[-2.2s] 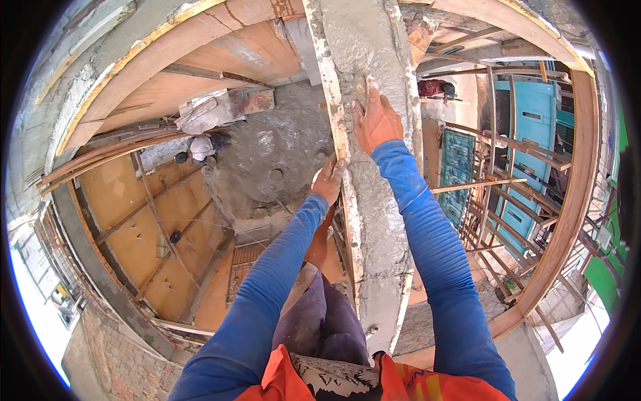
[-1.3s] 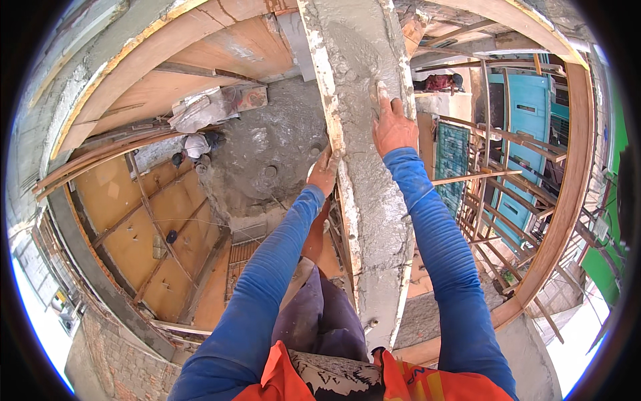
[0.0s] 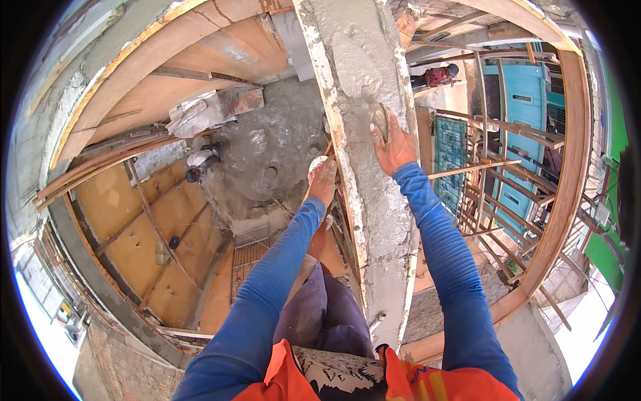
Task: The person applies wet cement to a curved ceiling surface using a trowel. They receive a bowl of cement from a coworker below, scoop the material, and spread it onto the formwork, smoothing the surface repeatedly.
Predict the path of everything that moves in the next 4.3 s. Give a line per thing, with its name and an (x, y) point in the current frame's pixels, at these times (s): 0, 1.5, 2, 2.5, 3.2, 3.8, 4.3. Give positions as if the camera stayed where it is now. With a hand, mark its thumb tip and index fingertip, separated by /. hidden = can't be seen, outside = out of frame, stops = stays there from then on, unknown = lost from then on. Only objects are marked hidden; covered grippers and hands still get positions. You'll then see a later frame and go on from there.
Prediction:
cement-covered pointed trowel with wooden handle: (365, 86) (353, 119) (377, 148) (386, 245) (380, 251) (375, 261) (371, 261)
left hand: (332, 167)/(332, 159) (268, 228)/(271, 226) (260, 231)/(263, 228) (251, 235)/(254, 231) (249, 242)/(253, 239) (248, 236)/(251, 231) (252, 237)/(253, 231)
right hand: (375, 133)/(387, 112) (339, 159)/(358, 153) (354, 186)/(370, 182) (363, 277)/(374, 272) (354, 278)/(367, 274) (350, 285)/(362, 281) (351, 290)/(362, 286)

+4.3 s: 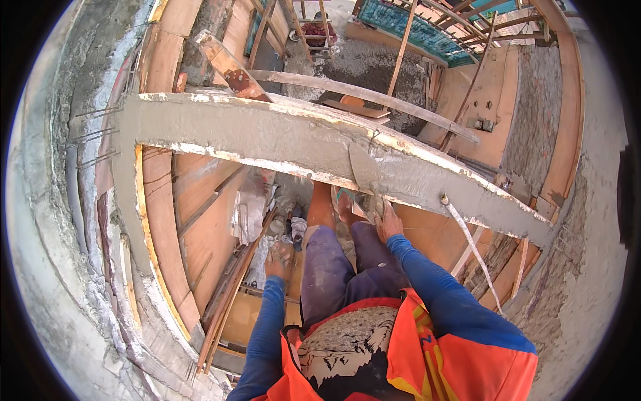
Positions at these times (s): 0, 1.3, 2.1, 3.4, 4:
cement-covered pointed trowel with wooden handle: (367, 176) (319, 180) (345, 154) (387, 179) (389, 189)
right hand: (375, 212)/(386, 199) (345, 213)/(345, 193) (355, 185)/(363, 170) (396, 216)/(405, 202) (397, 227)/(407, 213)

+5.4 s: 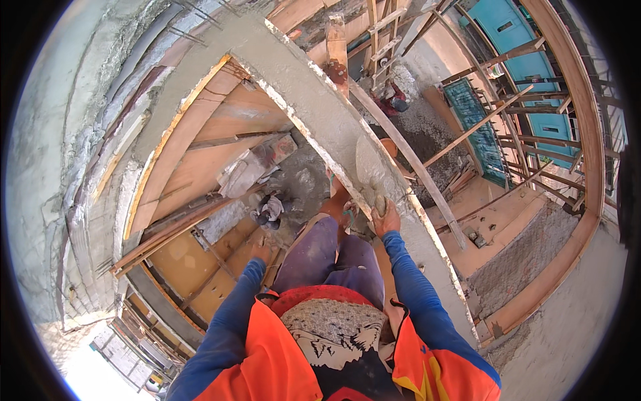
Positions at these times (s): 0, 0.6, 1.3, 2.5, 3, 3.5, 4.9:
cement-covered pointed trowel with wooden handle: (372, 174) (328, 158) (307, 133) (285, 92) (287, 89) (266, 75) (260, 54)
left hand: (268, 236)/(271, 234) (305, 200)/(308, 199) (313, 157)/(315, 154) (282, 112)/(281, 111) (285, 114)/(281, 110) (265, 98)/(262, 97) (258, 98)/(259, 102)
right hand: (373, 209)/(388, 197) (334, 198)/(350, 179) (328, 191)/(349, 166) (386, 175)/(399, 169) (387, 174)/(402, 168) stops

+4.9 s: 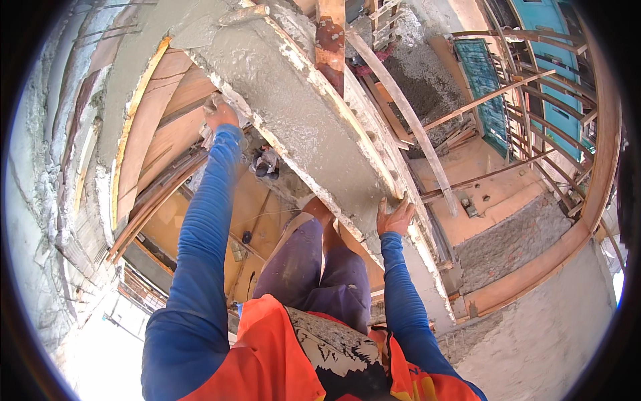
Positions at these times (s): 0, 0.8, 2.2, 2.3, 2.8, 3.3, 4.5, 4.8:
left hand: (215, 94)/(219, 95) (262, 142)/(273, 141) (291, 125)/(285, 119) (291, 125)/(285, 119) (307, 141)/(300, 137) (309, 155)/(308, 147) (295, 145)/(300, 147) (286, 138)/(289, 139)
right hand: (383, 199)/(408, 193) (395, 196)/(412, 192) (347, 123)/(378, 102) (348, 125)/(375, 102) (344, 38)/(355, 31) outside outside outside

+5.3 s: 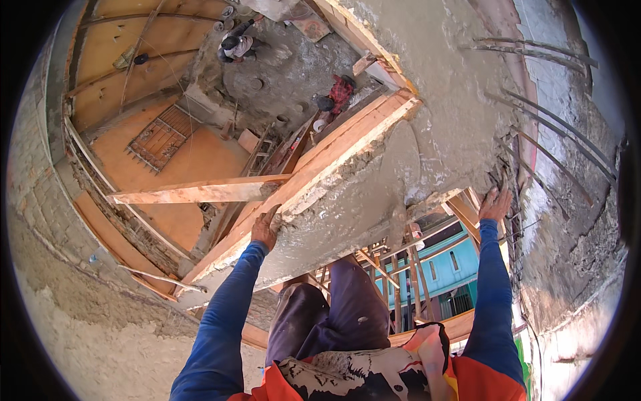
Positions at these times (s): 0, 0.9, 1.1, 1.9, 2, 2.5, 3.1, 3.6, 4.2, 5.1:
left hand: (278, 217)/(278, 204) (271, 213)/(268, 205) (269, 214)/(265, 206) (275, 217)/(274, 206) (275, 217)/(274, 207) (275, 210)/(271, 200) (255, 220)/(246, 210) (305, 293)/(294, 288) (314, 305)/(301, 298) (338, 308)/(324, 300)
right hand: (495, 188)/(507, 177) (490, 186)/(503, 177) (490, 185)/(503, 175) (493, 189)/(504, 179) (495, 187)/(505, 176) (495, 180)/(506, 172) (483, 174)/(497, 165) (484, 175)/(495, 164) (479, 179)/(494, 163) (484, 184)/(497, 168)

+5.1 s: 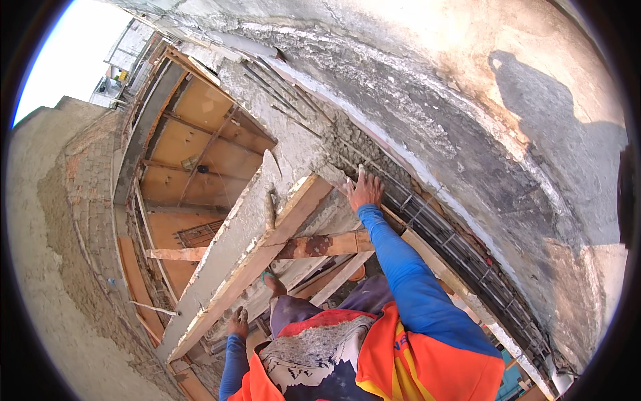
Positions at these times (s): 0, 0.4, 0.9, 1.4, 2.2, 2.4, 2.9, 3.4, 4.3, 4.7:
left hand: (245, 310)/(241, 306) (246, 305)/(242, 300) (301, 255)/(300, 246) (391, 209)/(392, 194) (399, 201)/(395, 188) (400, 204)/(394, 189) (400, 205)/(392, 191) (397, 202)/(387, 190) (368, 183)/(367, 171) (378, 191)/(378, 177)
right hand: (351, 180)/(365, 166) (358, 190)/(372, 173) (368, 195)/(381, 179) (492, 293)/(505, 292) (495, 299)/(501, 296) (491, 303)/(500, 297) stops

